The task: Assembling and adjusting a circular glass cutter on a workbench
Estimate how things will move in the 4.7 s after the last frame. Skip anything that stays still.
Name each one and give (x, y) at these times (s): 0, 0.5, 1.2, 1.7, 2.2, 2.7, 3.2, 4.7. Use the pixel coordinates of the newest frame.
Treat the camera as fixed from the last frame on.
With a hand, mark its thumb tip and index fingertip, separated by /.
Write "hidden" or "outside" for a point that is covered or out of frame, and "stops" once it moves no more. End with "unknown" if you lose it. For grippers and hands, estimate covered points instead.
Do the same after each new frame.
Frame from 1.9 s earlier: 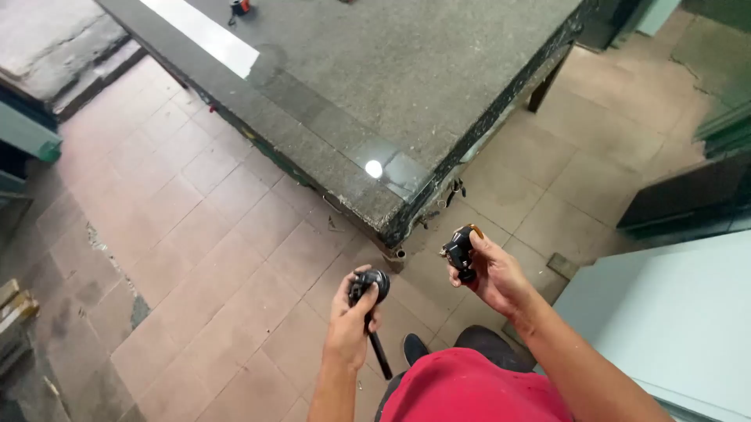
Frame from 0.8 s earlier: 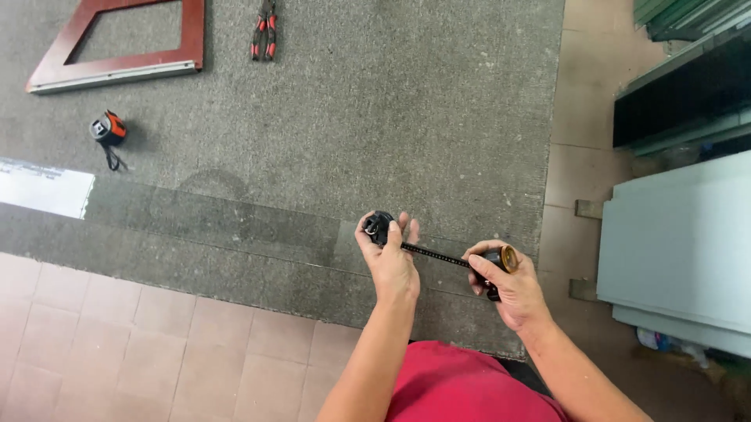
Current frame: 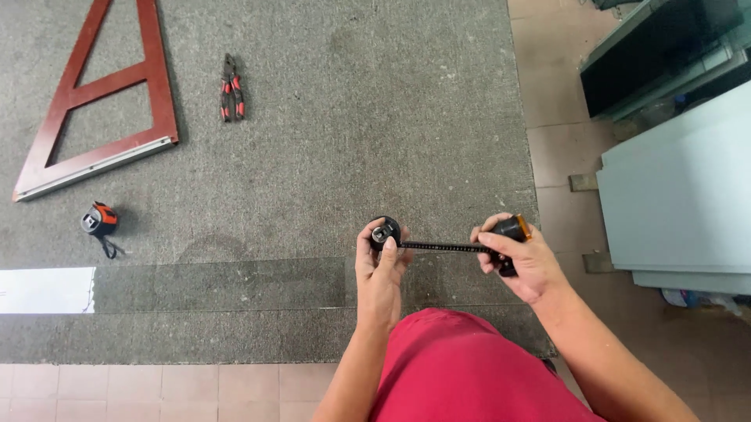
black suction base with ruler arm: (406, 243) (416, 260) (420, 268) (416, 265) (422, 274) (417, 275) (421, 273) (377, 204)
black cutter head with amber cap: (507, 238) (510, 230) (500, 232) (506, 228) (507, 214) (493, 219) (503, 207) (447, 210)
left hand: (391, 238)/(384, 225) (420, 275)/(401, 262) (414, 283)/(407, 271) (415, 277)/(406, 267) (436, 286)/(414, 281) (430, 277)/(406, 282) (433, 275)/(411, 283) (438, 219)/(442, 213)
right hand: (478, 238)/(484, 231) (532, 198)/(494, 212) (519, 207)/(480, 216) (517, 210)/(487, 204) (521, 193)/(487, 192) (503, 200)/(470, 208) (519, 176)/(478, 190) (471, 187)/(451, 193)

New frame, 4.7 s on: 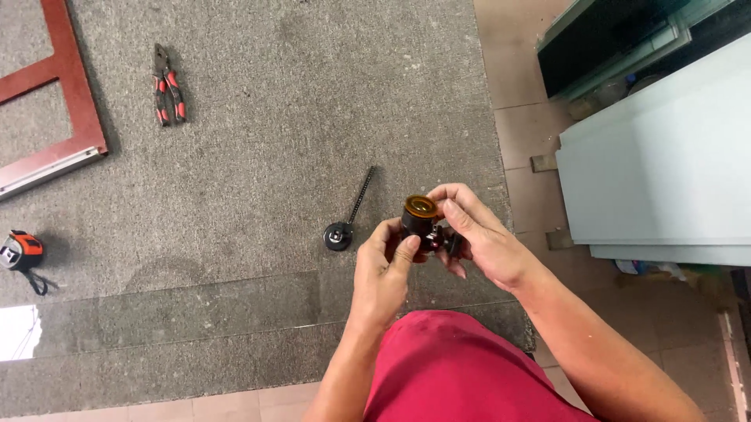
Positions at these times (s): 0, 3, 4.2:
black suction base with ruler arm: (347, 222) (339, 249) (393, 343)
black cutter head with amber cap: (424, 224) hidden (463, 251)
left hand: (415, 234)/(418, 226) (357, 257)/(347, 271) (402, 346)/(389, 354)

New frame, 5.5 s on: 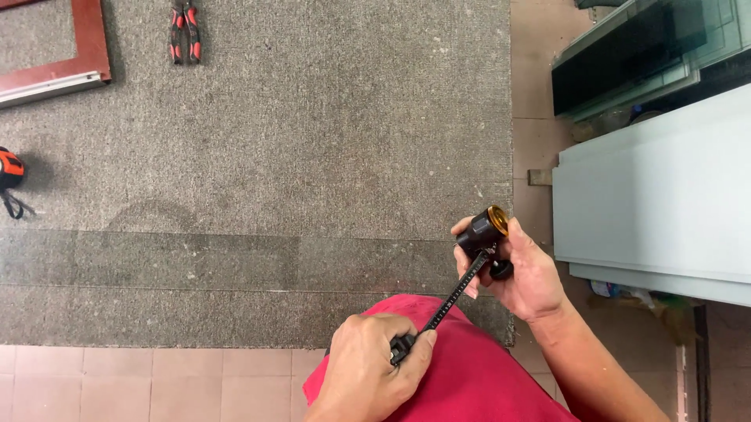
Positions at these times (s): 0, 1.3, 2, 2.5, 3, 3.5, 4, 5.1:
black suction base with ruler arm: (426, 329) (432, 326) (436, 314) (438, 310) (428, 298) (406, 310) stops
black cutter head with amber cap: (486, 238) (494, 252) (487, 238) (489, 233) (486, 245) (422, 215) (400, 220) (408, 219)
left hand: (431, 333)/(395, 363) (436, 335)/(411, 351) (436, 318)/(412, 340) (441, 319)/(415, 338) (443, 310)/(435, 294) (435, 248)/(420, 211) (393, 219)/(399, 207) (400, 220)/(404, 217)
right hand: (511, 218)/(455, 233) (502, 263)/(466, 241) (484, 237)/(460, 229) (489, 237)/(464, 233) (469, 277)/(476, 219) (423, 214)/(421, 219) (408, 203)/(399, 222) (428, 226)/(422, 209)

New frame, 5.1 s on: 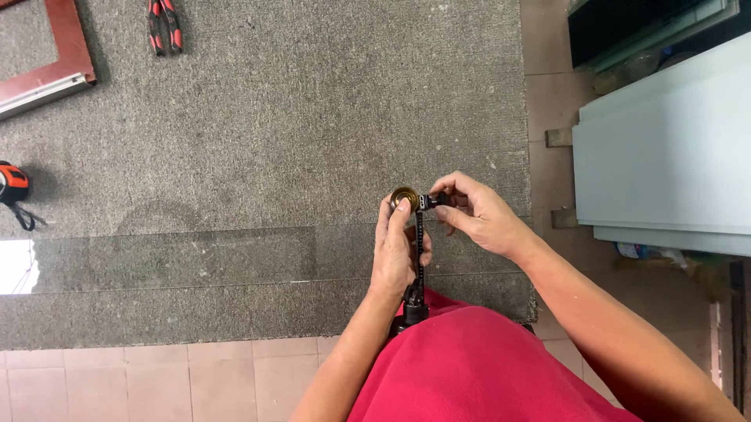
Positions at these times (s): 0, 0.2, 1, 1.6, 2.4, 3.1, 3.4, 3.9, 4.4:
black suction base with ruler arm: (417, 295) (417, 295) (417, 304) (419, 270) (431, 357) (427, 338) (415, 334) stops
black cutter head with amber cap: (413, 202) (415, 203) (406, 224) (424, 227) (494, 238) (466, 230) (442, 219) (431, 217) (440, 219)
left hand: (405, 204)/(410, 199) (407, 203)/(415, 199) (397, 220)/(412, 222) (436, 262)/(406, 234) (477, 278)/(459, 312) (439, 241)/(434, 239) (440, 255)/(426, 216) (433, 251)/(419, 216) (440, 258)/(425, 217)
right hand: (435, 208)/(427, 190) (428, 206)/(417, 202) (413, 224)/(420, 229) (431, 220)/(410, 204) (481, 260)/(460, 215) (471, 258)/(435, 236) (450, 242)/(428, 226) (456, 244)/(447, 217) (461, 231)/(439, 216)

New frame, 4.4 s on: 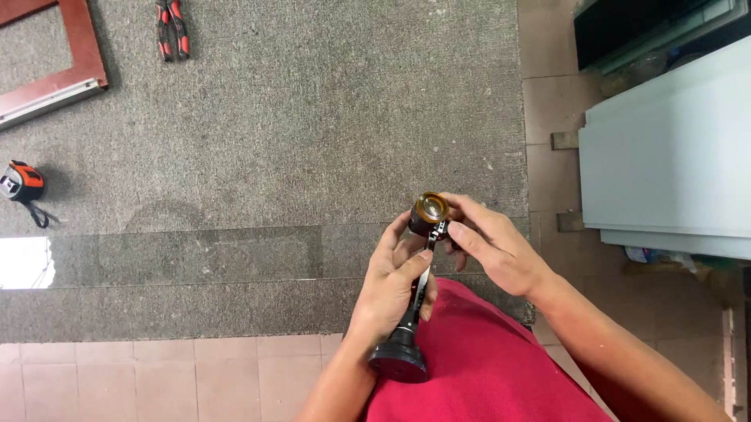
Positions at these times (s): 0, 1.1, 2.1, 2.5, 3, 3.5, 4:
black suction base with ruler arm: (407, 326) (399, 347) (406, 362) (398, 337) (398, 325) (407, 341) (410, 344)
black cutter head with amber cap: (431, 217) (453, 252) (478, 278) (492, 277) (508, 256) (501, 274) (495, 277)
left hand: (430, 255)/(418, 215) (448, 288)/(448, 246) (462, 289)/(470, 264) (398, 373)/(396, 332) (397, 343)/(396, 325) (423, 345)/(431, 335) (430, 346)/(431, 339)
right hand: (451, 228)/(431, 214) (458, 263)/(457, 291) (469, 298)/(451, 280) (468, 288)/(467, 271) (486, 274)/(484, 254) (527, 269)/(472, 281) (492, 262)/(470, 289)

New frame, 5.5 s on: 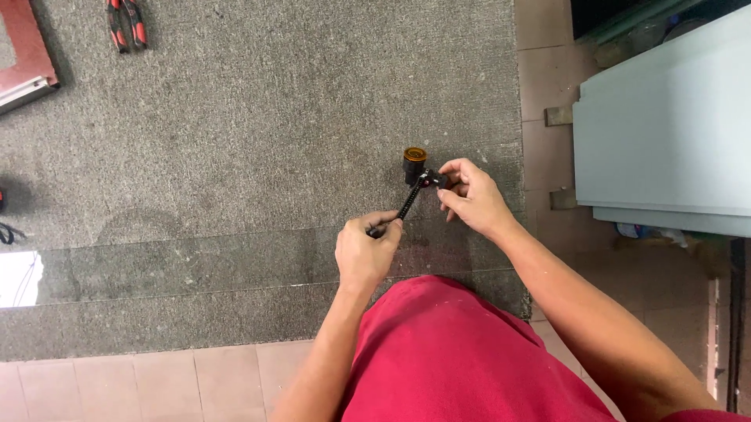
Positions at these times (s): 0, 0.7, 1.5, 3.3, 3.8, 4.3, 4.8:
black suction base with ruler arm: (394, 219) (388, 263) (410, 289) hidden hidden hidden (427, 316)
black cutter head with amber cap: (419, 169) (429, 191) (457, 186) hidden hidden (464, 196) (481, 247)
left hand: (398, 226)/(399, 217) (398, 263)/(398, 248) (415, 290)/(417, 274) unknown
right hand: (437, 195)/(440, 172) (441, 194)/(426, 187) (472, 209)/(444, 183) unknown

